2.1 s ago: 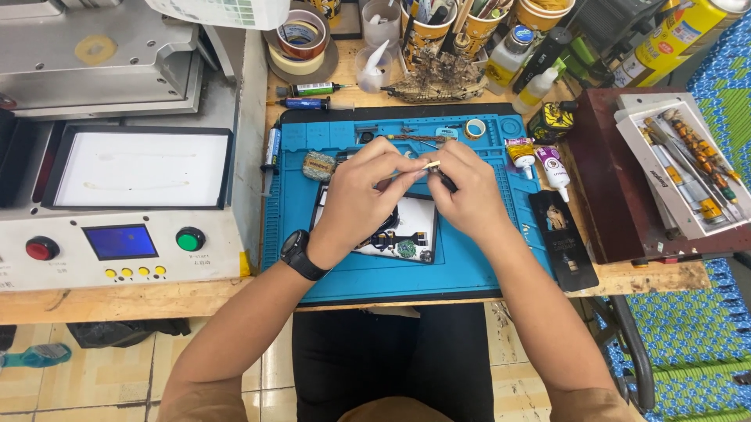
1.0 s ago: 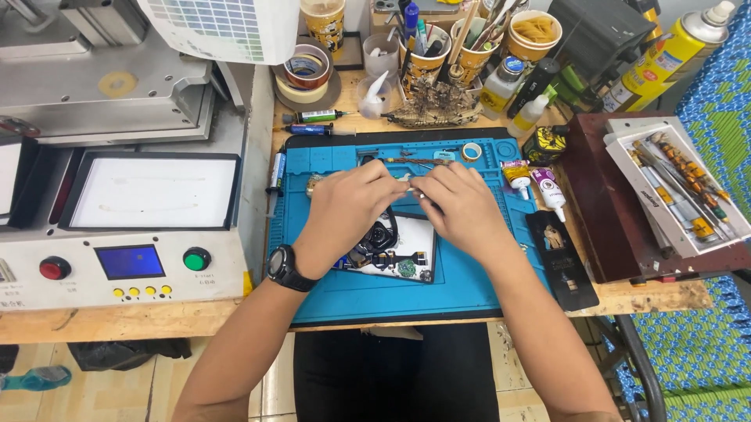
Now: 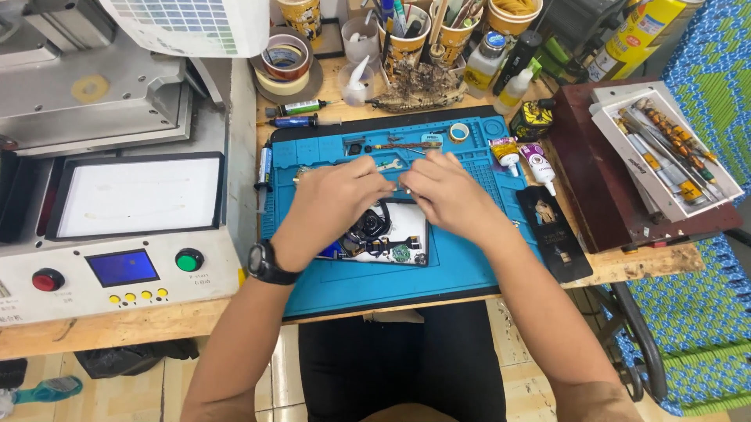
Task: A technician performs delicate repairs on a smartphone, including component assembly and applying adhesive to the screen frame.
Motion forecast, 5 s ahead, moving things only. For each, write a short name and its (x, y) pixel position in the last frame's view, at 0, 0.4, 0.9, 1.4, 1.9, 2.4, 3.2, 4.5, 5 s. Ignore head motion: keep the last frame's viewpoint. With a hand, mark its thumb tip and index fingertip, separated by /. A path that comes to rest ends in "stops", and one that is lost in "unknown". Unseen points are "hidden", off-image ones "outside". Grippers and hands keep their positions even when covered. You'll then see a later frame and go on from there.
thin wooden stick: (388, 188) (397, 185) (403, 188) (404, 190) (405, 192) (404, 192) (403, 193) (444, 237) (431, 214)
black-handled cutting pliers: (413, 195) (486, 163) (463, 175) (463, 175) (459, 172) (458, 171) (463, 170) (525, 151) (495, 146)
left hand: (383, 186)/(380, 193) (392, 182)/(396, 188) (397, 187)/(401, 191) (397, 190)/(400, 196) (399, 192)/(401, 197) (399, 191)/(402, 194) (399, 192)/(402, 195) (423, 234)/(438, 230) (583, 335)/(597, 338)
right hand: (411, 185)/(414, 193) (470, 164)/(470, 160) (454, 178)/(451, 173) (455, 177)/(449, 172) (452, 180)/(446, 163) (450, 179)/(444, 169) (459, 170)/(448, 165) (515, 133)/(514, 144) (476, 137)/(477, 145)

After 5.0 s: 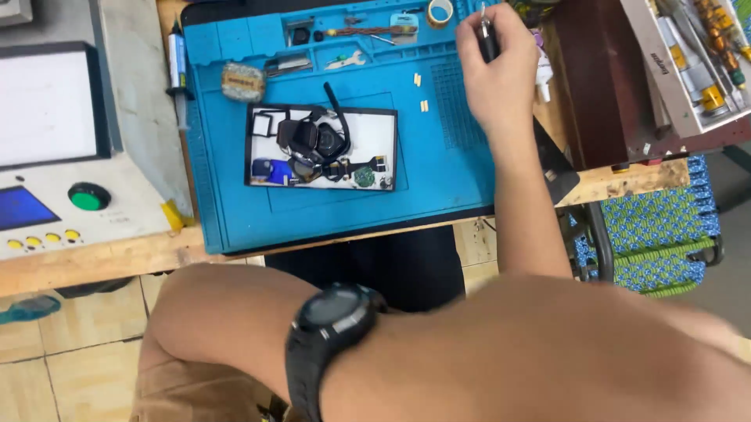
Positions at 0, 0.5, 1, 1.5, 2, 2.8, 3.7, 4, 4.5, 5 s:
thin wooden stick: (399, 138) (381, 104) (359, 63) (361, 86) (352, 82) (356, 94) (350, 94) (348, 96) stops
black-handled cutting pliers: (487, 38) (471, 48) (442, 67) (436, 74) (463, 59) (435, 83) (426, 84) (425, 85) stops
tiny cut wooden piece: (418, 80) (418, 80) (418, 80) (412, 78) (418, 64) (386, 82) (383, 85) stops
left hand: (579, 332)/(589, 320) (439, 297)/(448, 278) (365, 60)/(368, 65) (363, 84)/(365, 85) (362, 81)/(368, 80) (368, 87)/(379, 82) (371, 93)/(378, 88) (371, 92)/(371, 91) (365, 90)/(365, 90) (367, 92)/(364, 92)
right hand: (463, 24)/(464, 36) (445, 40)/(446, 48) (424, 78)/(423, 68) (421, 86)/(422, 77) (422, 66)/(429, 51) (392, 82)/(391, 76) (390, 77)/(388, 73) (390, 81)/(389, 78) (388, 86)/(388, 82) (386, 89)/(386, 85)

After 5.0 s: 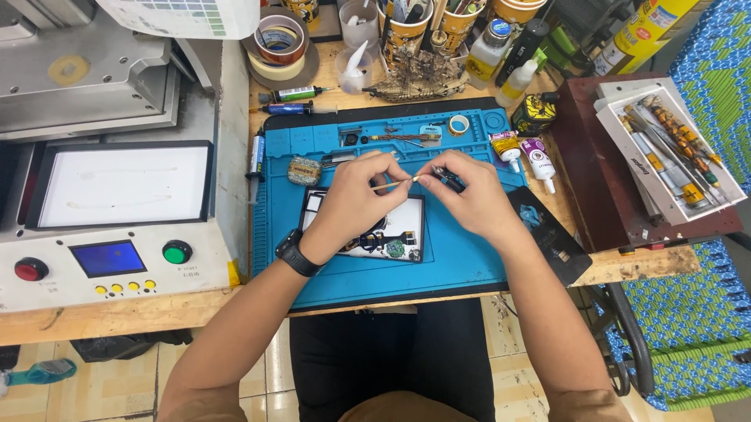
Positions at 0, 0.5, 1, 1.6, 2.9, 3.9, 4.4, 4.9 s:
black-handled cutting pliers: (448, 178) (452, 177) (463, 168) (439, 187) (435, 190) (450, 180) (437, 190) (438, 191)
right hand: (422, 179)/(421, 176) (423, 173)/(424, 170) (458, 171)/(458, 162) (425, 180)/(416, 183) (425, 183)/(416, 190) (435, 165)/(418, 158) (423, 178)/(411, 178) (429, 177)/(416, 183)

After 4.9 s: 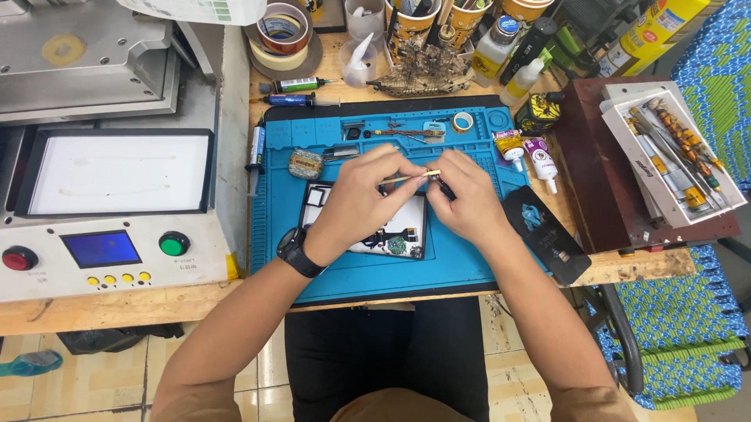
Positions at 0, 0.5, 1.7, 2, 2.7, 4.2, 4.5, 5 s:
left hand: (418, 177)/(423, 174) (420, 180)/(423, 179) (419, 181)/(423, 178) (418, 178)/(422, 176) (403, 174)/(401, 177) (412, 174)/(417, 173) stops
right hand: (434, 173)/(422, 179) (435, 173)/(423, 178) (436, 175)/(426, 181) (434, 178)/(426, 183) (421, 182)/(419, 178) (428, 178)/(424, 178) stops

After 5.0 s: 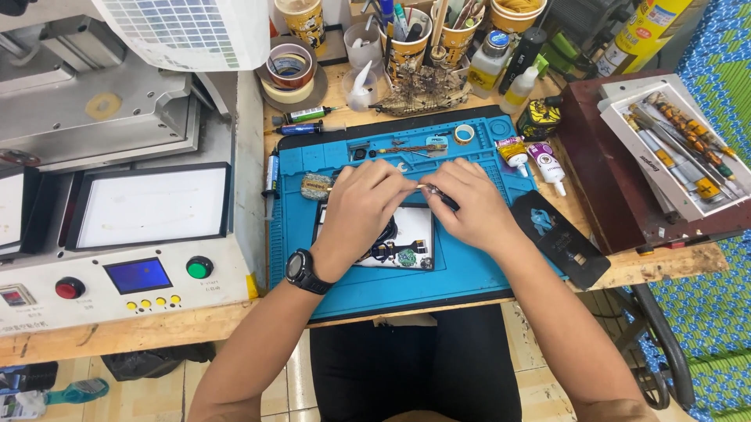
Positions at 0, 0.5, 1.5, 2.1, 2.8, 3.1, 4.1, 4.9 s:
thin wooden stick: (413, 188) (409, 187) (419, 194) (414, 202) (416, 192) (417, 194) (400, 185) (408, 172)
black-handled cutting pliers: (442, 197) (441, 197) (434, 202) (470, 198) (477, 175) (477, 175) (492, 157) (464, 178)
tiny cut wooden piece: hidden hidden hidden hidden (464, 177) (465, 176) (440, 170) (440, 170)
left hand: (408, 187)/(410, 189) (411, 191)/(415, 184) (410, 192)/(408, 189) (408, 199)/(419, 196) (412, 195)/(416, 194) (412, 197)/(416, 196) (393, 190)/(410, 190) (390, 163)/(393, 156)
right hand: (427, 191)/(421, 189) (429, 191)/(425, 189) (425, 195)/(423, 197) (440, 191)/(436, 202) (475, 178)/(472, 171) (474, 177)/(471, 169) (476, 145)/(469, 146) (434, 178)/(431, 175)

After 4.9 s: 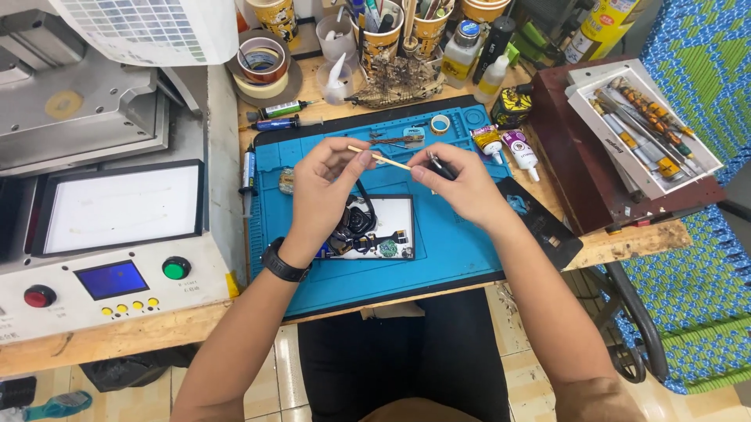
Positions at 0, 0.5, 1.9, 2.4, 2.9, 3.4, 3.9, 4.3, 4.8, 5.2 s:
thin wooden stick: (380, 158) (427, 162) (375, 137) (366, 139) stops
black-handled cutting pliers: (441, 166) (481, 131) (426, 121) (373, 156) stops
black phone panel with blue print: (540, 224) (540, 224) (540, 224) (540, 224) (540, 224) (540, 224) (509, 215) (466, 239) (445, 240) (440, 237)
left hand: (367, 153)/(370, 146) (406, 196)/(406, 176) (406, 256)/(402, 205) (391, 254)/(380, 207) (384, 247)/(375, 209) (383, 248)/(375, 212) (384, 248)/(373, 214) (392, 245)/(383, 200) (355, 186)/(349, 174) (353, 199)/(350, 194)
right hand: (412, 168)/(409, 165) (467, 125)/(453, 130) (416, 122)/(422, 118) (367, 152)/(357, 136) (437, 145)/(434, 139) (442, 169)/(439, 168) (512, 231)/(522, 198) (461, 255)/(489, 213) (441, 247)/(478, 217) (434, 247)/(469, 215)

